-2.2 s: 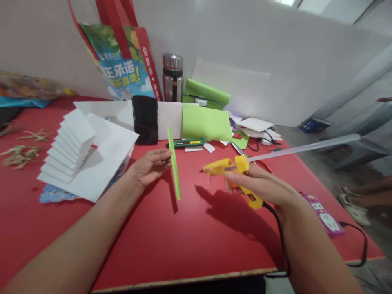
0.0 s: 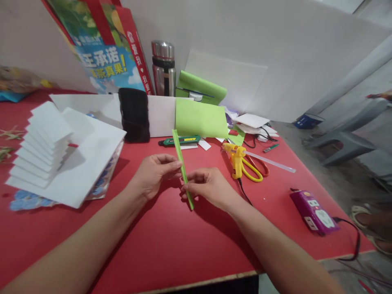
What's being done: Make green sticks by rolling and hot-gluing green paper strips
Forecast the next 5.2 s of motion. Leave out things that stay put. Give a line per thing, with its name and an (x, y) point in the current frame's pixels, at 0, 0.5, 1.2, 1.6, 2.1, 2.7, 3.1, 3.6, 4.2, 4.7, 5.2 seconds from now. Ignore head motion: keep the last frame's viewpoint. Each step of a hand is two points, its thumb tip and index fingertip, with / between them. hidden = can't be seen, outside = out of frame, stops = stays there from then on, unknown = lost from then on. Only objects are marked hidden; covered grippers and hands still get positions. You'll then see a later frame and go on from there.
rolled green paper stick: (183, 170) (184, 169) (185, 173) (185, 173) (185, 174) (184, 174) (185, 175) (184, 177) (183, 180) stops
left hand: (186, 163)/(176, 164) (188, 163)/(177, 164) (187, 165)/(181, 158) (186, 164)/(183, 159) (185, 164)/(183, 158) (185, 164)/(181, 161) (184, 162)/(178, 155) (182, 160)/(179, 152) (179, 157)/(173, 148) (176, 157)/(170, 145) (173, 155)/(167, 145)
right hand: (182, 188)/(181, 185) (183, 185)/(181, 186) (183, 188)/(184, 192) (185, 188)/(185, 193) (184, 190)/(184, 194) (186, 192)/(180, 184) (186, 192)/(177, 184) (185, 193)/(180, 187) (183, 197)/(178, 189) (183, 197)/(179, 192) (182, 199)/(180, 192)

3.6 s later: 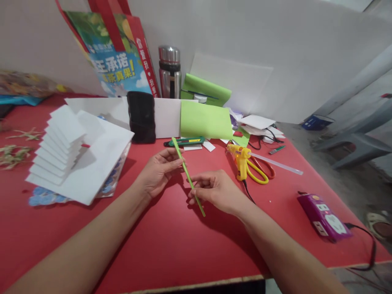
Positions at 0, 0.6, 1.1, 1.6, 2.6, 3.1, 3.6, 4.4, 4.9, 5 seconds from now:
rolled green paper stick: (189, 177) (187, 180) (187, 181) (187, 182) (185, 184) (186, 186) (187, 187) stops
left hand: (187, 161)/(184, 152) (184, 158)/(179, 149) (181, 157)/(175, 145) (178, 156)/(173, 145) (176, 156)/(171, 144) (178, 157)/(173, 145) (180, 158)/(174, 149) (179, 157)/(174, 149) (178, 158)/(176, 152) (178, 159)/(176, 153)
right hand: (190, 193)/(185, 187) (188, 196)/(183, 189) (188, 197)/(183, 192) (187, 198)/(185, 192) (185, 200)/(186, 187) (188, 204)/(178, 171) (189, 205)/(178, 170) stops

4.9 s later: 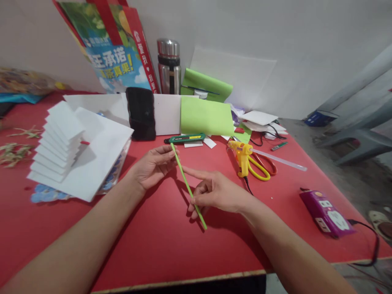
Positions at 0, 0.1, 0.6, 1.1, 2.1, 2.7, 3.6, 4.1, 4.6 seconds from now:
rolled green paper stick: (189, 186) (189, 186) (189, 186) (188, 186) (187, 184) (189, 179) (191, 163) (191, 161) (182, 150)
left hand: (178, 155)/(176, 149) (178, 155)/(176, 149) (179, 155)/(176, 149) (178, 155)/(175, 149) (176, 149)/(173, 147) (183, 153)/(180, 153) (199, 169)/(195, 169) (202, 169)/(195, 172) (190, 159)/(188, 159)
right hand: (189, 204)/(179, 168) (190, 204)/(179, 168) (191, 205)/(179, 168) (191, 204)/(178, 168) (190, 202)/(179, 170) (190, 194)/(181, 168) (195, 180)/(186, 168) (195, 176)/(198, 173) (187, 187)/(186, 189)

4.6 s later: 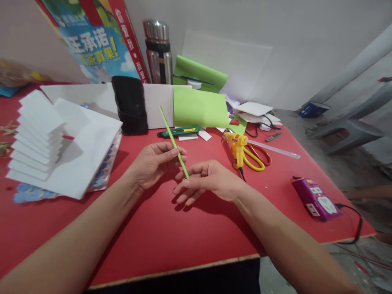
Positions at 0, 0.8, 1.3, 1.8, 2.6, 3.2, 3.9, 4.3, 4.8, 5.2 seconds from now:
rolled green paper stick: (174, 143) (174, 143) (179, 151) (176, 148) (170, 143) (172, 144) (170, 147) (167, 147) (182, 157) (180, 158)
left hand: (183, 151)/(181, 152) (187, 152)/(180, 155) (190, 156)/(181, 158) (188, 154)/(184, 155) (185, 151)/(184, 151) (189, 157)/(185, 158) (174, 147)/(173, 147) (172, 144)/(168, 144) (184, 153)/(186, 153) (174, 144)/(174, 144)
right hand: (180, 180)/(180, 182) (178, 174)/(182, 177) (181, 176)/(179, 182) (191, 169)/(181, 176) (189, 164)/(184, 171) (184, 170)/(192, 186) (184, 171)/(194, 188) (181, 173)/(181, 186) (180, 171)/(183, 179) (185, 173)/(189, 185)

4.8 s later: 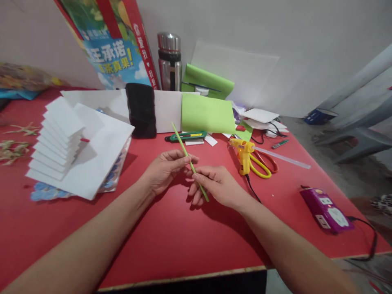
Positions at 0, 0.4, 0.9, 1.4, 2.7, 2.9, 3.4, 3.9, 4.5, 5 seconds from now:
rolled green paper stick: (190, 162) (188, 162) (193, 176) (200, 182) (205, 184) (206, 184) (210, 183) (194, 175) (197, 163) (203, 158)
left hand: (193, 158)/(194, 158) (183, 149)/(183, 149) (189, 154)/(188, 158) (186, 150)/(185, 151) (191, 152)/(183, 156) (191, 153)/(184, 156) (195, 161)/(192, 155) (186, 152)/(180, 148) (182, 143)/(186, 148) (178, 143)/(177, 147)
right hand: (189, 176)/(191, 184) (193, 177)/(196, 190) (187, 177)/(189, 185) (192, 175)/(196, 191) (190, 174)/(193, 185) (192, 172)/(195, 185) (197, 167)/(195, 178) (187, 184)/(183, 180) (192, 171)/(189, 173) (196, 167)/(195, 167)

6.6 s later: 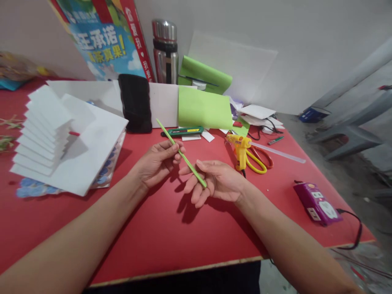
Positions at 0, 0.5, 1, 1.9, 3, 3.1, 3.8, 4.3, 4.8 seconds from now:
rolled green paper stick: (182, 154) (179, 152) (180, 166) (181, 171) (179, 187) stops
purple tissue pack: (236, 105) (236, 105) (236, 105) (234, 100) (181, 151) (181, 151) (185, 152) (184, 162) (188, 164)
left hand: (183, 147)/(181, 146) (183, 146)/(179, 148) (187, 147)/(180, 141) (189, 151)/(182, 145) (168, 134)/(185, 133) (171, 136)/(185, 134) (168, 133)/(189, 133) (178, 147)/(190, 146) (182, 143)/(191, 152)
right hand: (192, 161)/(181, 176) (184, 165)/(185, 179) (314, 104)/(304, 108) (242, 94)/(240, 95) (203, 157)/(188, 157) (205, 154)/(191, 149) (197, 147)/(192, 142) (197, 155)/(188, 149) (198, 157)/(190, 150)

